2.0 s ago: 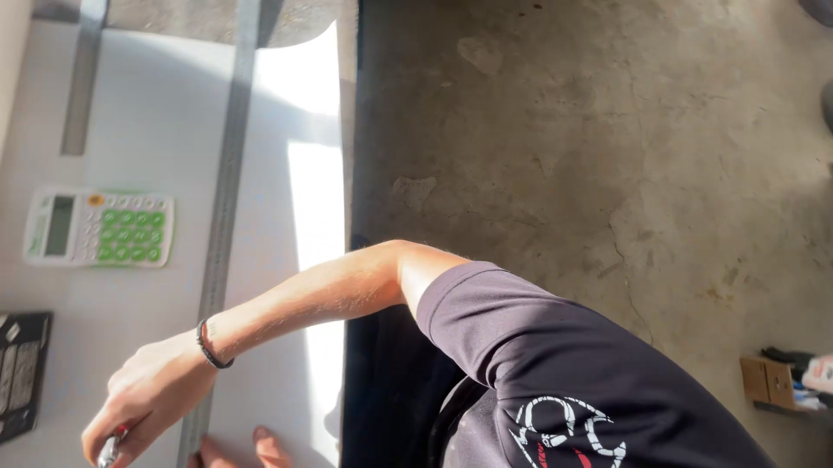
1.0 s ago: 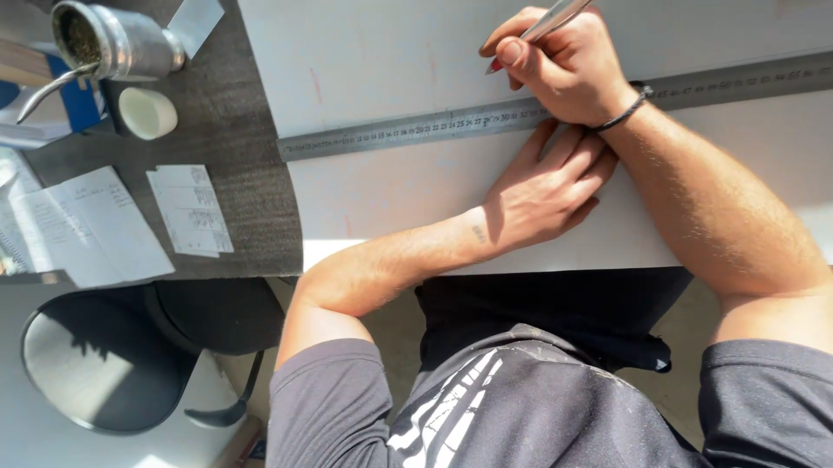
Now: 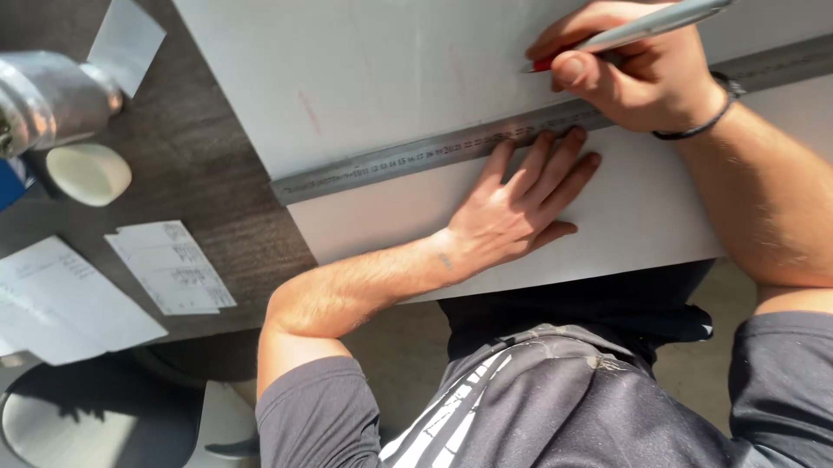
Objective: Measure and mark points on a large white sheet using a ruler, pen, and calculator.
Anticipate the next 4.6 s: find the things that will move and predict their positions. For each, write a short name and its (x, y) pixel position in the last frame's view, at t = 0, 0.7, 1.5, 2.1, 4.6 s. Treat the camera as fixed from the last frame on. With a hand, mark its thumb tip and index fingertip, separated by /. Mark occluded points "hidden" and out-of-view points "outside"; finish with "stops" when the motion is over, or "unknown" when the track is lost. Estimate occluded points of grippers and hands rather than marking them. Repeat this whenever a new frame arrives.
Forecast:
silver pen with red grip: (627, 32) (661, 53) (620, 86) (614, 91) outside
left hand: (570, 222)/(591, 151) (563, 225)/(584, 155) (559, 226)/(581, 163) (557, 228)/(577, 164) (576, 215)/(556, 159)
right hand: (556, 69)/(543, 51) (564, 75)/(570, 57) (534, 105)/(567, 98) (529, 107)/(558, 102) outside

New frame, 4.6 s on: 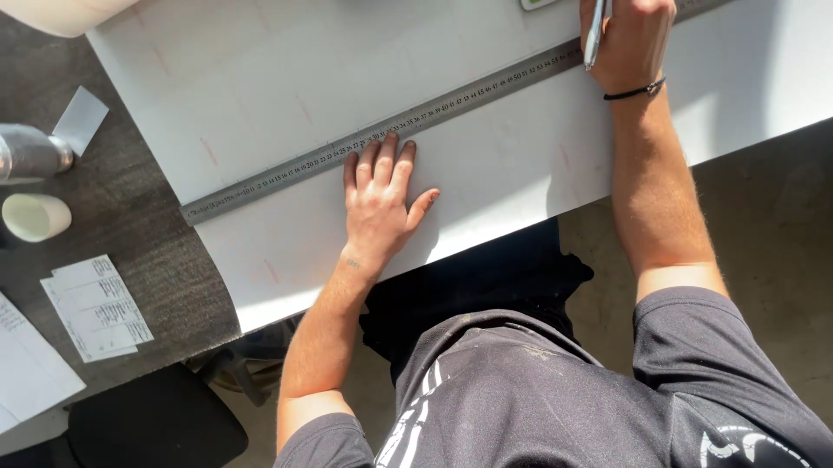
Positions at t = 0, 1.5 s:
left hand: (440, 189)/(410, 145) (447, 173)/(408, 132)
right hand: outside (403, 91)/(420, 95)

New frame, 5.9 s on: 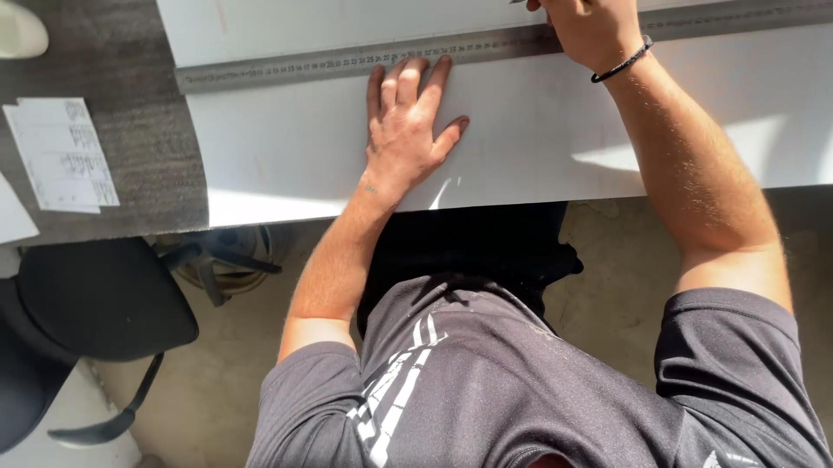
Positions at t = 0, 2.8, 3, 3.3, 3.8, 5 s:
silver pen with red grip: (518, 1) hidden hidden (561, 9) (793, 42) (643, 107)
long steel ruler: (553, 39) (553, 39) (553, 39) (553, 39) (553, 39) (542, 109)
left hand: (464, 119)/(444, 60) (502, 132)/(481, 70) (506, 134)/(488, 69) (503, 160)/(493, 95) (507, 186)/(490, 124) (428, 161)/(404, 104)

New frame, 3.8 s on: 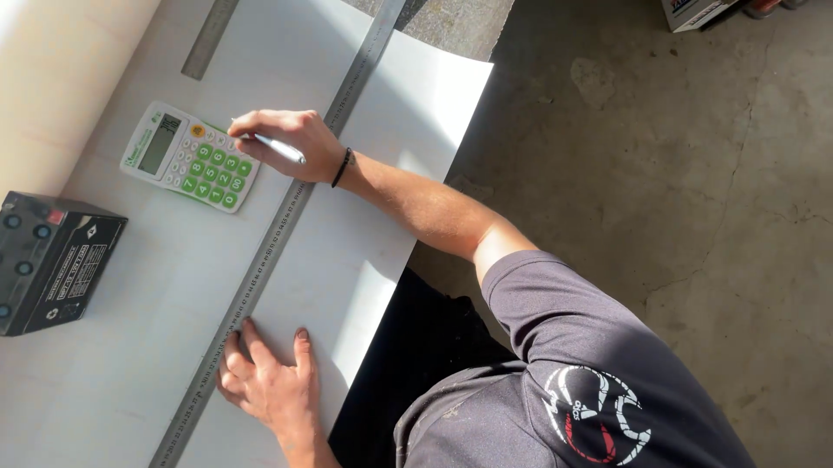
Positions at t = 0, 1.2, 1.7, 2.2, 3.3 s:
silver pen with red grip: (273, 146) (293, 218) (290, 218) (271, 232) hidden
long steel ruler: (264, 266) (257, 285) (251, 281) (241, 290) (235, 290)
left hand: (305, 332)/(247, 326) (249, 386)/(190, 388) unknown
right hand: (239, 152)/(233, 139) (283, 237)/(260, 214) (271, 249)/(245, 225) (275, 264)/(242, 236) unknown

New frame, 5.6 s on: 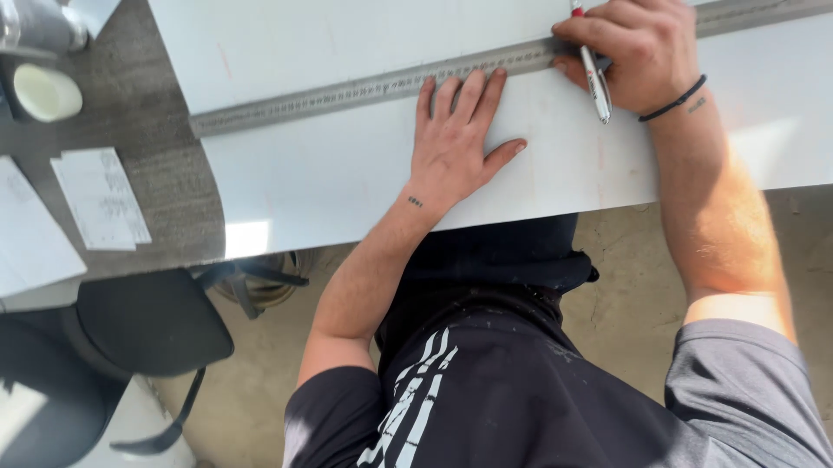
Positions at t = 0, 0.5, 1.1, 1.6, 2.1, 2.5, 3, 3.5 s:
silver pen with red grip: (591, 65) (703, 4) outside outside (568, 8) (566, 9) (557, 14) (551, 23)
long steel ruler: (534, 56) (560, 50) stops
right hand: (556, 57)/(564, 27) outside (571, 1)/outside (507, 21)/(517, 6) (537, 16)/(543, 13) (532, 19)/(537, 18) (525, 23)/(533, 21) (536, 20)/(543, 36)

